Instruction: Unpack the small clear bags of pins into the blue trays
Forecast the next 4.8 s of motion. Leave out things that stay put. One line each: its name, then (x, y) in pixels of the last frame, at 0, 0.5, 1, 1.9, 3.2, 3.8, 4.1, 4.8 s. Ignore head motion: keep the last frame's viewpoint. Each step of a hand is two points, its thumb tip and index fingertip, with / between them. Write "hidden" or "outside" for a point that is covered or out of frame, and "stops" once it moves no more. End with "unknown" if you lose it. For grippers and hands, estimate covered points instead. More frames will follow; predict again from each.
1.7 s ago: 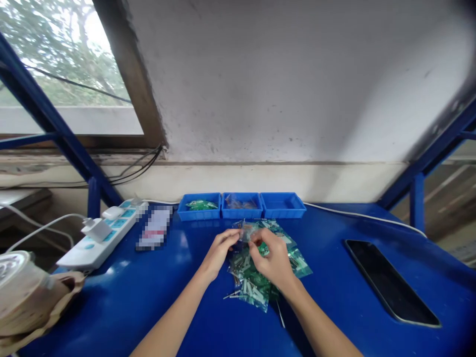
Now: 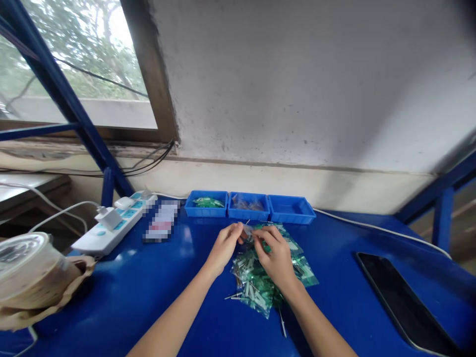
small clear bag of brown pins: (248, 233) (255, 231) (258, 196) hidden hidden hidden hidden hidden
small green bag of pins: hidden hidden hidden (246, 236) (239, 225) hidden hidden hidden
small green bag of pins: hidden hidden hidden hidden hidden (244, 259) (241, 245) (240, 235)
left hand: (241, 225)/(248, 234) (246, 236)/(255, 235) (243, 238)/(243, 233) (239, 235)/(241, 236) (239, 225)/(243, 230) (248, 271)/(249, 256) (240, 247)/(240, 245) (235, 231)/(241, 238)
right hand: (258, 238)/(251, 236) (260, 227)/(256, 236) (262, 204)/(263, 200) (253, 237)/(248, 230) (252, 240)/(241, 228) (267, 230)/(261, 226) (260, 230)/(255, 234) (253, 247)/(244, 250)

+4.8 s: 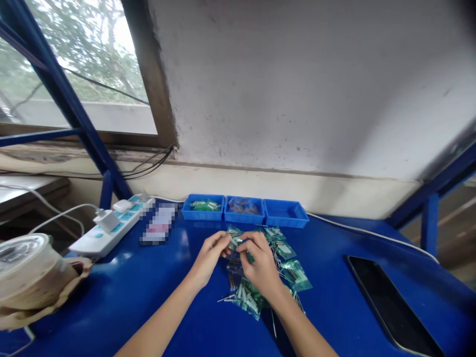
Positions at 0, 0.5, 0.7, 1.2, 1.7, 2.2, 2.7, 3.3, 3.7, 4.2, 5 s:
small green bag of pins: (234, 238) (242, 232) (232, 234) hidden hidden hidden hidden hidden hidden hidden hidden
small clear bag of pins: hidden hidden hidden (233, 248) (229, 245) (241, 243) (237, 238) (287, 190) hidden hidden hidden
small clear bag of pins: hidden hidden hidden hidden hidden hidden hidden (223, 238) (234, 247) (236, 244) hidden
left hand: (229, 234)/(236, 241) (236, 243)/(241, 240) (231, 233)/(234, 238) (229, 245)/(236, 234) (223, 248)/(224, 237) (235, 250)/(240, 255) (232, 238)/(233, 238) (220, 239)/(223, 231) (231, 242)/(231, 248) (231, 240)/(233, 244) (257, 229)/(260, 226)
right hand: (247, 250)/(238, 253) (250, 238)/(243, 236) (244, 248)/(232, 242) (260, 237)/(258, 226) (241, 247)/(240, 243) (244, 241)/(245, 233) (242, 252)/(235, 246) (285, 203)/(284, 193) (239, 249)/(235, 243) (243, 243)/(240, 246) (271, 233)/(271, 228)

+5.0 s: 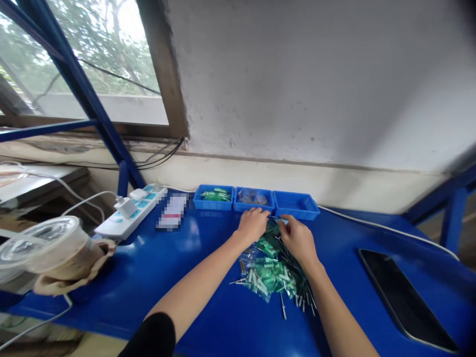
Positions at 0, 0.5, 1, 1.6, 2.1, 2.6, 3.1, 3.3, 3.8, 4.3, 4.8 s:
small green bag of pins: (273, 224) (275, 228) (262, 235) (265, 231) hidden hidden hidden hidden hidden hidden hidden
small clear bag of pins: hidden hidden hidden hidden (252, 249) (253, 242) (258, 235) (256, 232) (263, 223) hidden hidden
left hand: (267, 220)/(270, 217) (267, 225)/(269, 222) (258, 228)/(261, 230) (256, 229)/(258, 233) (256, 251)/(257, 247) (251, 239)/(248, 239) (255, 235)/(253, 233) (253, 234)/(250, 230) (249, 229)/(252, 229) (258, 255)/(260, 249) (263, 256)/(263, 243)
right hand: (282, 223)/(282, 219) (280, 225)/(277, 220) (266, 230)/(265, 235) (276, 226)/(272, 228) (285, 221)/(288, 218) (258, 237)/(256, 233) (262, 231)/(264, 235) (264, 234)/(263, 227) (271, 226)/(268, 226) (280, 218)/(282, 205) (377, 290)/(425, 292)

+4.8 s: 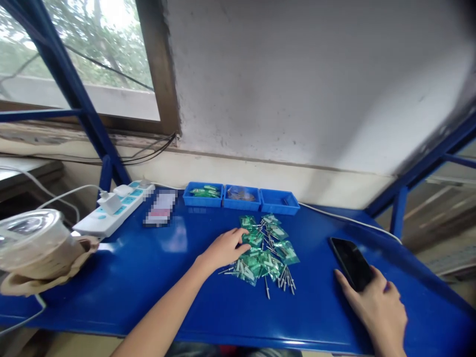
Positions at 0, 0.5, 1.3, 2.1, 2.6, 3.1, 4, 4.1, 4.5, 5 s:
black smartphone: (358, 274) (354, 272) (352, 255) stops
left hand: (250, 246)/(250, 235) (251, 248)/(252, 239) (242, 240)/(243, 237) (246, 234)/(247, 234) (242, 229)/(247, 228) (246, 231)/(247, 236) stops
right hand: (342, 269)/(376, 268) (344, 278)/(359, 274) (285, 231)/(291, 217) (251, 237)/(247, 227) (257, 230)/(258, 222) (253, 234)/(256, 233) stops

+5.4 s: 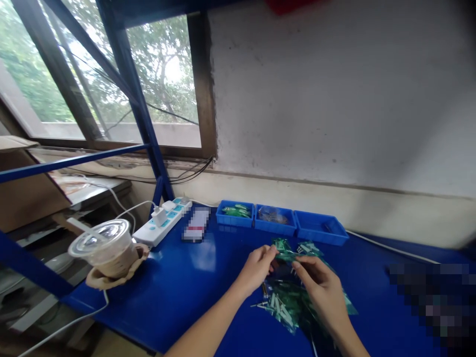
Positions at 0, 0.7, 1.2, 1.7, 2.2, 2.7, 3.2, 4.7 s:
small green bag of pins: (286, 257) (290, 257) (284, 253) (240, 205) hidden hidden hidden hidden
small clear bag of brown pins: hidden hidden (266, 288) (266, 288) (266, 288) (265, 271) (258, 261) (271, 249)
left hand: (276, 247)/(282, 258) (279, 265)/(293, 268) (275, 247)/(279, 257) (235, 208)/(236, 207) (259, 252)/(259, 249) (267, 262)/(265, 261) (256, 264)/(258, 255) (272, 259)/(270, 251)
right hand: (294, 264)/(295, 262) (298, 257)/(296, 262) (295, 269)/(287, 263) (292, 267)/(285, 261) (289, 270)/(284, 265) (289, 271)/(284, 265) (287, 272)/(282, 266) (277, 249)/(277, 259)

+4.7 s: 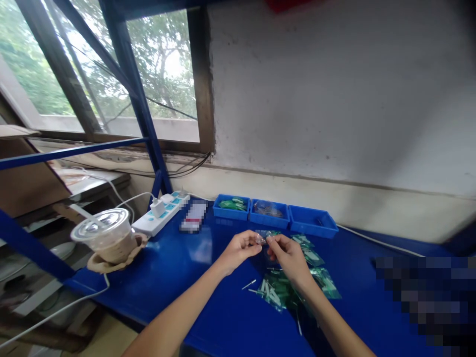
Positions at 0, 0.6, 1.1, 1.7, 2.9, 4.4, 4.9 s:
small clear bag of brown pins: (263, 238) (265, 248) (301, 198) hidden hidden hidden hidden
small clear bag of brown pins: hidden hidden (273, 256) (264, 252) (268, 249) (380, 194) hidden
left hand: (264, 247)/(262, 241) (265, 243)/(263, 245) (264, 250)/(265, 253) (256, 250)/(261, 250) (266, 248)/(264, 252) (265, 257)/(269, 257) (266, 258)/(267, 263)
right hand: (269, 239)/(269, 248) (266, 249)/(265, 248) (301, 212)/(305, 204) (267, 247)/(265, 244) (272, 245)/(271, 249) (361, 202)/(368, 195) (281, 238)/(281, 233)

